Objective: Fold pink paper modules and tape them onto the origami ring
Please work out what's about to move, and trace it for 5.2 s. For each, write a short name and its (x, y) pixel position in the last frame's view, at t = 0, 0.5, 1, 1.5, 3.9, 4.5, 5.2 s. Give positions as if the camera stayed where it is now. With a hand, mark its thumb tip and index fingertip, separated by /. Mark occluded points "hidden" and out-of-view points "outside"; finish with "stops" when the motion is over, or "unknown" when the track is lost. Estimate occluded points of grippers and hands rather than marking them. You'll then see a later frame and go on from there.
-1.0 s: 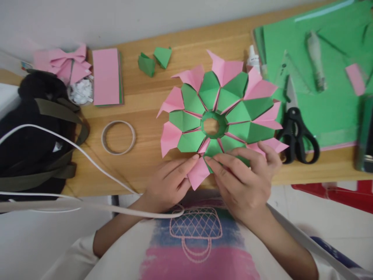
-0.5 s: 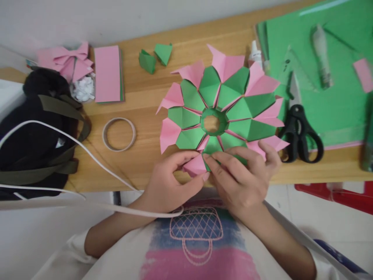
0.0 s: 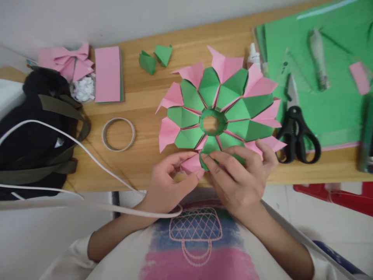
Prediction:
pink and green origami ring: (216, 120) (218, 121) (217, 121) (216, 121) (220, 120) (222, 127) (220, 121)
left hand: (201, 170)/(198, 156) (206, 173)/(201, 155) (208, 173)/(203, 156) (195, 158)/(205, 159) (200, 146)/(205, 179) (171, 183)/(179, 181) (200, 161)/(197, 152)
right hand: (208, 160)/(204, 160) (210, 159)/(205, 159) (211, 160)/(205, 163) (214, 161)/(208, 160) (218, 164)/(208, 163) (230, 170)/(223, 163) (225, 150)/(222, 153)

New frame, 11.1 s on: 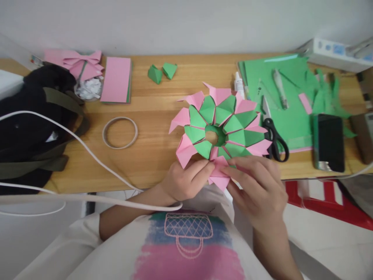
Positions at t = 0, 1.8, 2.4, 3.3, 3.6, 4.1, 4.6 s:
pink and green origami ring: (219, 134) (209, 127) (211, 125) (206, 136) (195, 136) (195, 134) (194, 137)
left hand: (211, 168)/(215, 164) (181, 171)/(184, 165) (195, 153)/(197, 155) (161, 147)/(170, 151) (156, 140)/(156, 140) (157, 134)/(157, 145) (156, 138)/(157, 147)
right hand: (228, 172)/(223, 170) (214, 167)/(202, 161) (206, 156)/(197, 152) (182, 140)/(176, 146) (169, 132)/(169, 141) (171, 134)/(167, 140) (175, 142)/(169, 143)

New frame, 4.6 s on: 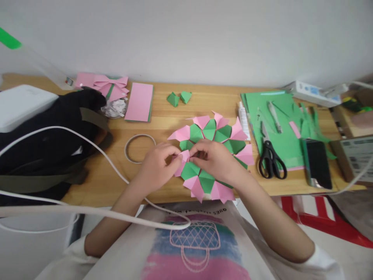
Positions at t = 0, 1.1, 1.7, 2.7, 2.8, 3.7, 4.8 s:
left hand: (180, 156)/(180, 164) (183, 160)/(178, 169) (184, 161)/(180, 173) (190, 161)/(188, 173) (190, 163)/(187, 173) (191, 161)/(184, 172) (188, 160)/(189, 165)

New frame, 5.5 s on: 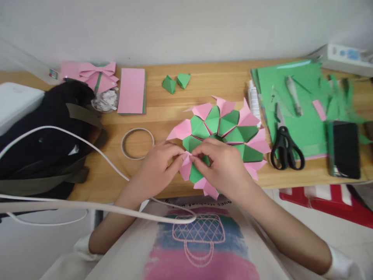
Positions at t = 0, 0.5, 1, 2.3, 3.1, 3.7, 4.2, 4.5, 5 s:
left hand: (185, 154)/(188, 164) (186, 154)/(188, 164) (185, 155)/(188, 165) (189, 159)/(192, 166) (189, 157)/(192, 174) (189, 155)/(194, 162) (188, 154)/(193, 167) stops
right hand: (195, 156)/(193, 160) (193, 155)/(193, 161) (195, 161)/(192, 165) (196, 159)/(193, 161) (194, 161)/(192, 159) (194, 170)/(190, 166) (195, 170)/(190, 160) (202, 166)/(193, 163) (193, 161)/(195, 166)

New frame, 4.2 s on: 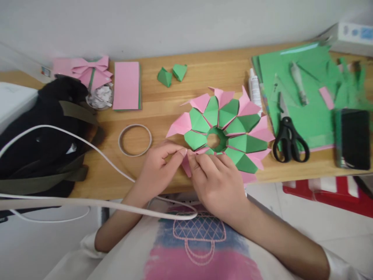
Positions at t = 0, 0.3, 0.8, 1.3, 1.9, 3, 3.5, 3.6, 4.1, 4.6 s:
pink and green origami ring: (220, 138) (220, 138) (216, 143) (211, 147) (214, 156) (219, 162) stops
roll of white tape: (135, 140) (135, 140) (135, 140) (135, 140) (135, 140) (186, 183) (253, 183) (258, 185) (251, 183) (238, 178)
left hand: (185, 149)/(191, 162) (187, 150)/(189, 158) (185, 151)/(188, 161) (181, 152)/(184, 159) (182, 150)/(186, 156) unknown
right hand: (193, 165)/(188, 155) (200, 160)/(191, 158) (191, 156)/(193, 161) (184, 158)/(193, 163) (184, 159)/(193, 160) unknown

